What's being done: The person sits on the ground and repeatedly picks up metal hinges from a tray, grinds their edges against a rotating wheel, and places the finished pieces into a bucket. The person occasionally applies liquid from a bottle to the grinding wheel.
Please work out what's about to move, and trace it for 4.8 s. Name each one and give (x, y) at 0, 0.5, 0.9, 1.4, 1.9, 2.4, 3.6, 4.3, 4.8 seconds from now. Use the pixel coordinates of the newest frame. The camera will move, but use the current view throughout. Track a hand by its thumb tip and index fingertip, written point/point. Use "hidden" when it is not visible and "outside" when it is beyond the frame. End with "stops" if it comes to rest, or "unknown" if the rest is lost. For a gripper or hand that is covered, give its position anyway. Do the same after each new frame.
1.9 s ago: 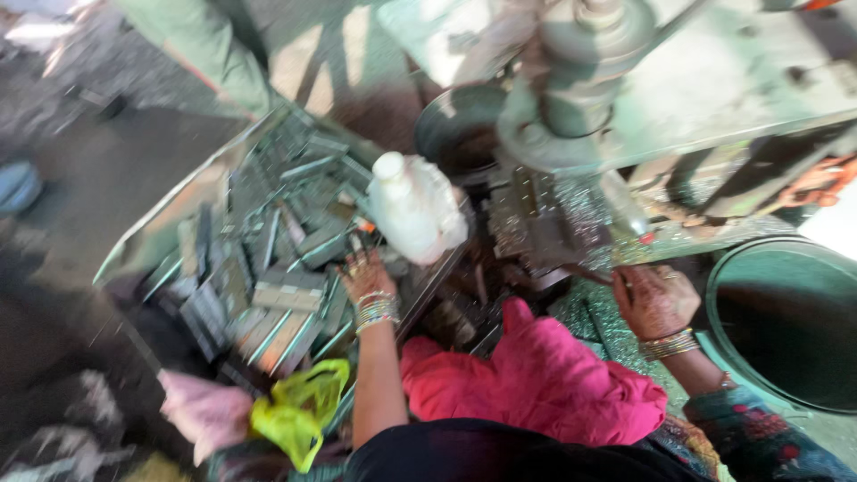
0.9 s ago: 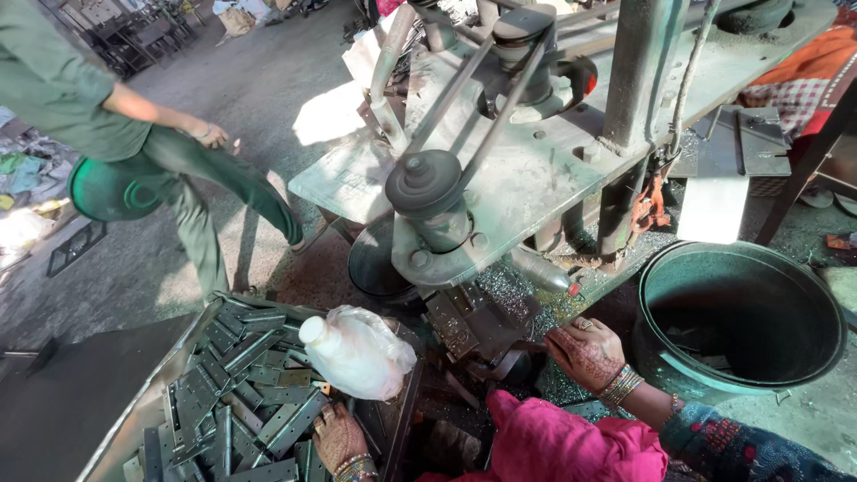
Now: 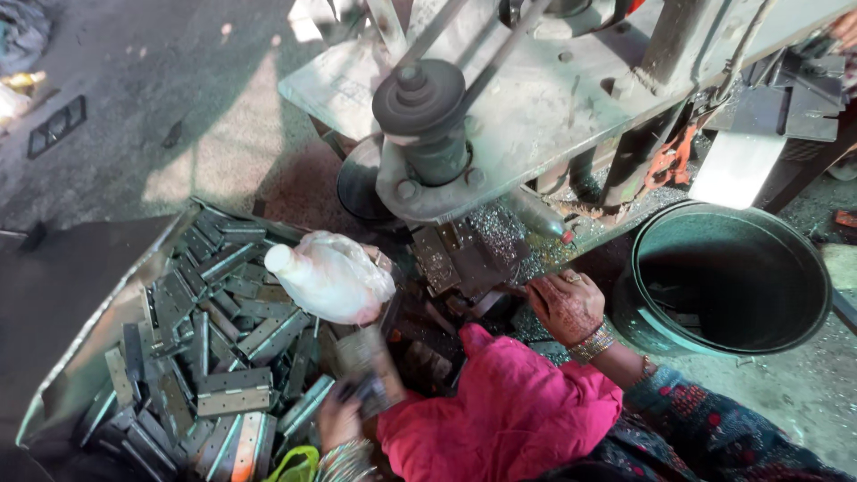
steel hinge: (367, 367) (444, 270) (432, 252) (430, 244) (435, 261) (438, 249) (434, 242) (431, 241) (428, 236)
metal machine lever: (522, 291) (520, 299) (528, 304) (545, 316) (555, 339) (551, 333) (541, 327) (537, 321) (552, 336)
left hand: (356, 394)/(349, 372) (469, 299)/(464, 285) (465, 280)/(461, 275) (469, 288)/(466, 284) (469, 280)/(463, 278) (470, 267)/(465, 266) (454, 256)/(450, 252) (454, 257)/(449, 252) (448, 244)/(441, 236)
right hand: (528, 290)/(534, 286) (523, 304)/(530, 291) (544, 316)/(555, 306) (573, 334)/(575, 327) (573, 345)/(571, 335) (569, 345)/(567, 330) (554, 335)/(562, 328) (545, 335)/(555, 324) (546, 344)/(553, 324)

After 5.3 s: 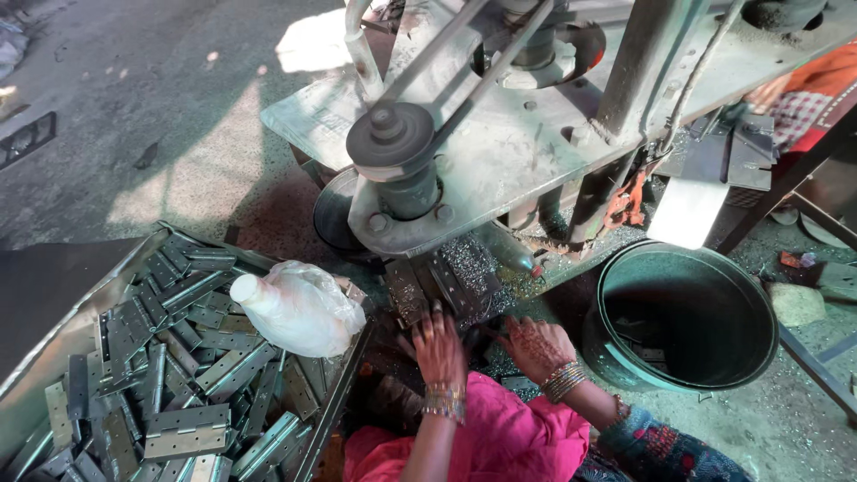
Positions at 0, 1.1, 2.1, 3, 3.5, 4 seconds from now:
steel hinge: (428, 285) (426, 280) (417, 284) (412, 272) (398, 274) (418, 267)
metal machine lever: (499, 336) (495, 331) (511, 347) (518, 354) (515, 348) (478, 326)
left hand: (453, 332)/(444, 312) (448, 291)/(446, 273) (444, 308)/(434, 302) (435, 295)/(431, 284) (427, 310)/(415, 291) (307, 385)/(297, 385)
right hand: (497, 340)/(512, 324) (496, 337)/(512, 327) (531, 364)/(541, 356) (532, 375)/(544, 367) (525, 357)/(525, 339) (487, 320)/(498, 316)

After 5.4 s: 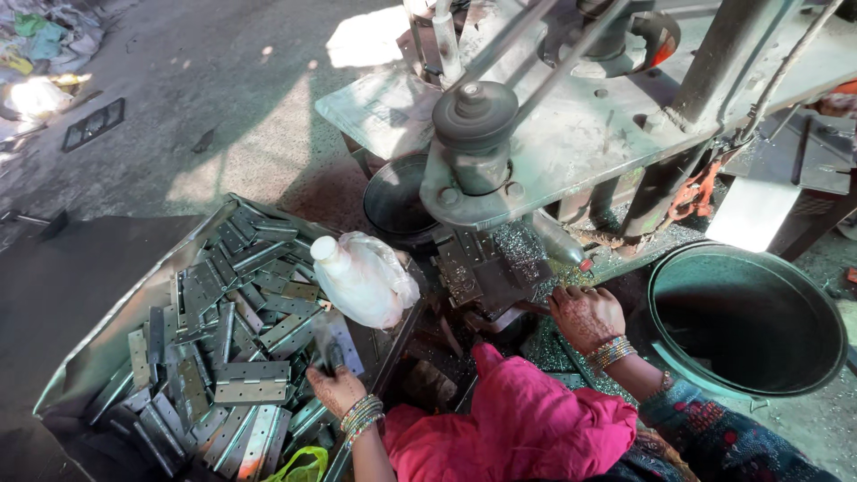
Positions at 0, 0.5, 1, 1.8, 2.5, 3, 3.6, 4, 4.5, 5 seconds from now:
steel hinge: (336, 347) (439, 331) (484, 286) (479, 278) stops
left hand: (342, 362)/(333, 361) (420, 342)/(422, 313) (511, 317)/(503, 301) (514, 310)/(502, 302) (510, 295)/(501, 289) (513, 302)/(506, 298) (514, 307)/(503, 297) stops

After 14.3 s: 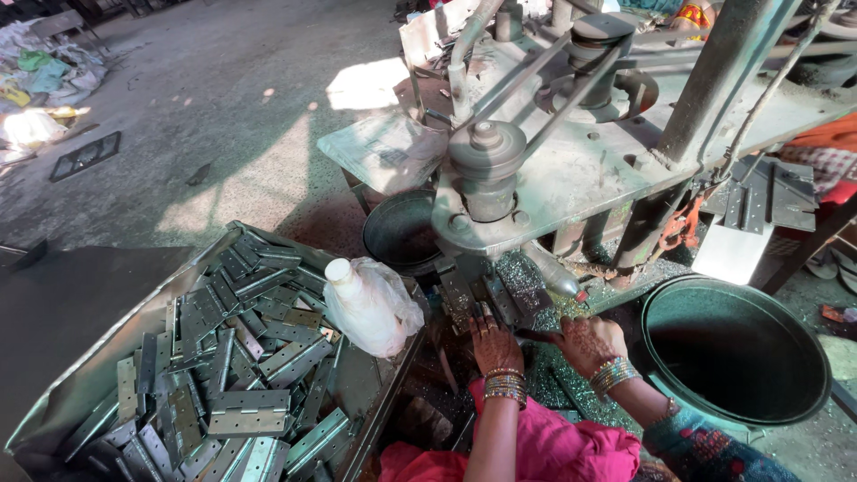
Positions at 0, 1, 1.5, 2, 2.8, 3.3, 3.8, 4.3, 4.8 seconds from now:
left hand: (509, 332)/(495, 314) (505, 335)/(495, 321) (498, 336)/(489, 327) (499, 334)/(491, 325) (508, 334)/(497, 330) (514, 340)/(498, 321) (517, 341)/(500, 320) (527, 346)/(497, 319) (529, 349)/(496, 319)
right hand: (552, 336)/(569, 330) (559, 351)/(571, 341) (555, 364)/(562, 349) (559, 354)/(561, 349) (564, 354)/(561, 345) (564, 353)/(573, 345) (561, 357)/(575, 345) stops

